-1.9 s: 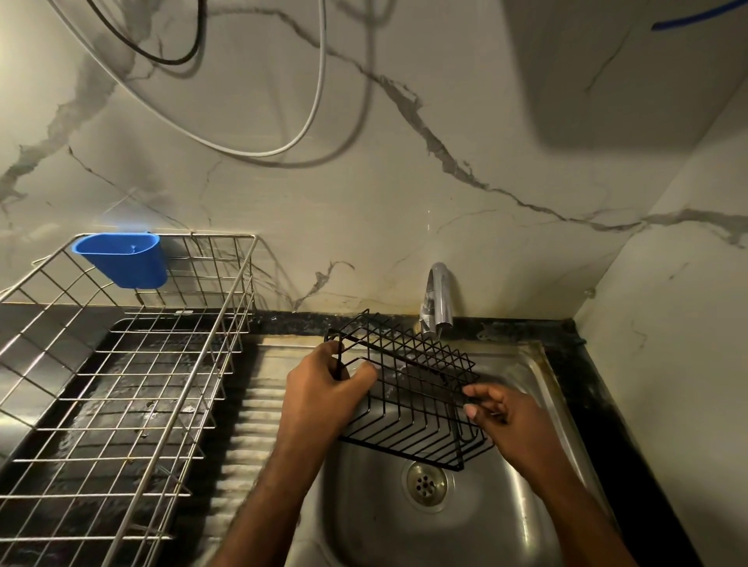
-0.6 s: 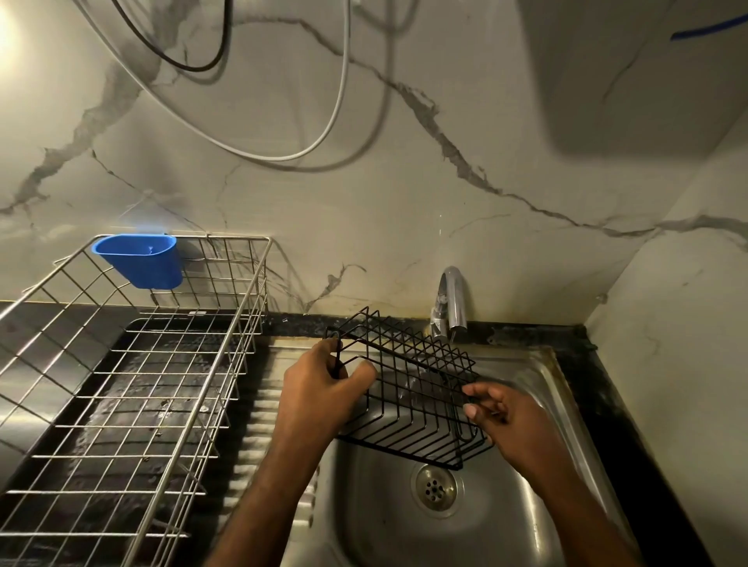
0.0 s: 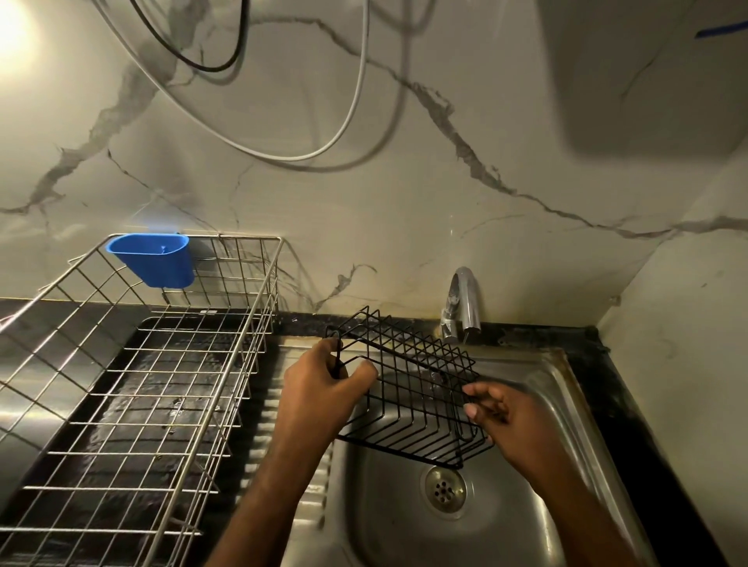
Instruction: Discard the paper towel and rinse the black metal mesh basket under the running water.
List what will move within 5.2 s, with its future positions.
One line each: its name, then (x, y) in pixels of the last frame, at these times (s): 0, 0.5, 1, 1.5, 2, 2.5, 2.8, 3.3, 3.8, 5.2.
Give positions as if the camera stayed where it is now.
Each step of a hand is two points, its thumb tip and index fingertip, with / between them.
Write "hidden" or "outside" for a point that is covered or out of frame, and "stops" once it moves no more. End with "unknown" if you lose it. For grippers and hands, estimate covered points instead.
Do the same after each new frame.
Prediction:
black wire mesh basket: (409, 389) (403, 390) (406, 401) (401, 405) (406, 402) (415, 403) (431, 415) (435, 420) (430, 404) (435, 394)
left hand: (367, 354)/(341, 328) (358, 357)/(334, 329) (366, 372)/(339, 349) (348, 381)/(326, 364) (377, 406)/(348, 378) (414, 451)/(427, 402) (421, 424)/(441, 393) (433, 407)/(449, 363) (426, 391)/(440, 354) (429, 392)/(438, 355)
right hand: (468, 409)/(466, 390) (463, 410)/(460, 389) (470, 415)/(466, 393) (465, 416)/(460, 394) (468, 407)/(465, 397) (477, 374)/(485, 341) (456, 372)/(440, 389) (473, 362)/(461, 346) (465, 360)/(461, 338) (471, 367)/(469, 359)

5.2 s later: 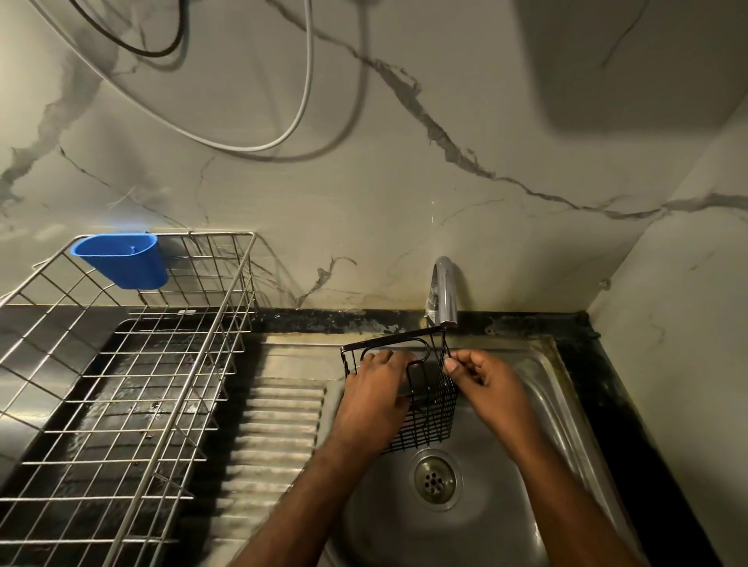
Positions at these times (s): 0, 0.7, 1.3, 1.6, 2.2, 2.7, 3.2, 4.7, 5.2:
black wire mesh basket: (411, 392) (413, 392) (438, 417) (447, 418) (440, 415) (434, 414) (431, 413) (424, 431) (440, 436)
left hand: (405, 390)/(414, 351) (411, 389)/(417, 349) (423, 408)/(460, 381) (416, 383)/(405, 378) (416, 394)/(415, 399) (407, 386)/(410, 388) (409, 386)/(413, 399) (466, 442)/(444, 435) (445, 412)/(431, 379)
right hand: (448, 362)/(447, 354) (451, 362)/(452, 355) (457, 367)/(449, 370) (464, 376)/(448, 378) (466, 376)/(447, 383) (467, 373)/(447, 377) (464, 371)/(446, 375) (444, 405)/(451, 369) (455, 380)/(480, 389)

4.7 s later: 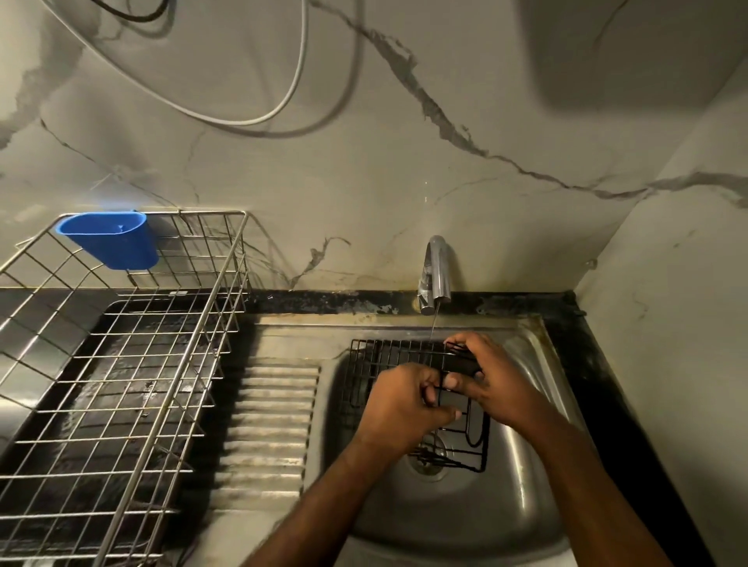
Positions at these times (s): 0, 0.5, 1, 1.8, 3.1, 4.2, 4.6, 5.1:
black wire mesh basket: (418, 401) (434, 405) (427, 413) (399, 428) (481, 385) (470, 373) (461, 369) (446, 409)
left hand: (459, 410)/(438, 404) (439, 381)/(426, 351) (406, 364)/(388, 333) (321, 350)/(356, 357) (412, 380)/(431, 393) (392, 355)/(403, 368) (387, 353)/(397, 361) (390, 354)/(412, 372)
right hand: (438, 376)/(445, 343) (448, 352)/(472, 361) (484, 340)/(473, 359) (438, 358)/(440, 340) (534, 334)/(556, 331) (538, 349)/(535, 362) (530, 342)/(527, 356) (498, 353)/(484, 371)

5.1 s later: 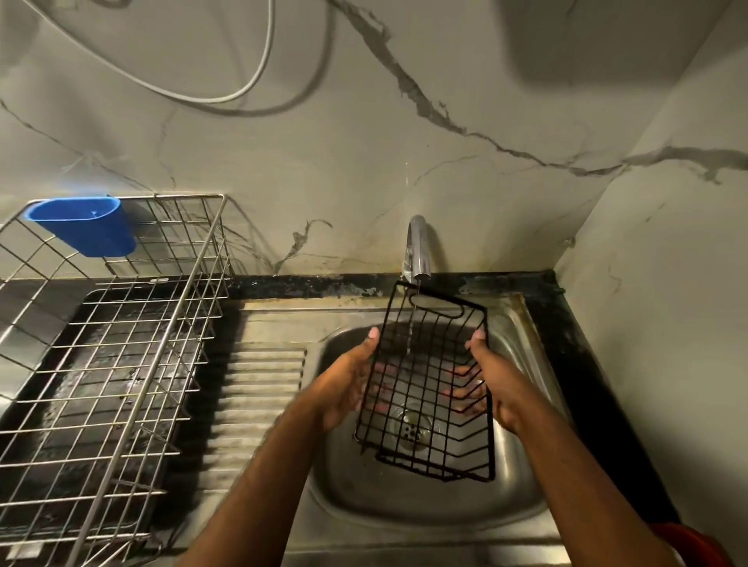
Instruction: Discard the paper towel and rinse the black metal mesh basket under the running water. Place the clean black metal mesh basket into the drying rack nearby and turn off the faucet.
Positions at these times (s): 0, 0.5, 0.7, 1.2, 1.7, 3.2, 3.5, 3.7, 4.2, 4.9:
black wire mesh basket: (428, 383) (407, 393) (377, 382) (337, 355) (361, 351) (217, 305) (116, 306) (62, 324) (55, 366) (107, 377)
left hand: (372, 331)/(394, 349) (369, 366)/(360, 354) (360, 373)/(331, 338) (308, 353)/(284, 338) (320, 342)/(307, 327) unknown
right hand: (477, 328)/(465, 347) (449, 329)/(438, 344) (433, 325)/(424, 323) (409, 294)/(399, 291) (405, 291)/(403, 287) (285, 259)/(257, 248) (169, 252)/(118, 238) (94, 279)/(47, 271) (99, 358)/(61, 363) (129, 367)/(107, 376)

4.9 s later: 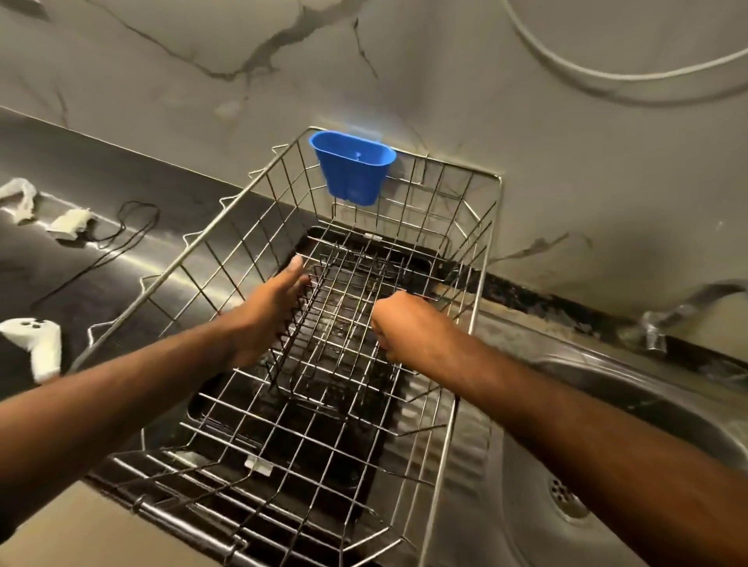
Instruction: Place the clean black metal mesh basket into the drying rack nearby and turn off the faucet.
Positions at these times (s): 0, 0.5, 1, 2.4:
black wire mesh basket: (345, 330) (344, 330) (372, 337) (372, 337)
left hand: (301, 257)/(312, 276) (338, 283)/(329, 244) (469, 346)/(433, 248) (706, 398)/(673, 332)
right hand: (391, 338)/(388, 346) (380, 337)/(381, 321) (500, 347)/(500, 304) (714, 381)/(710, 370)

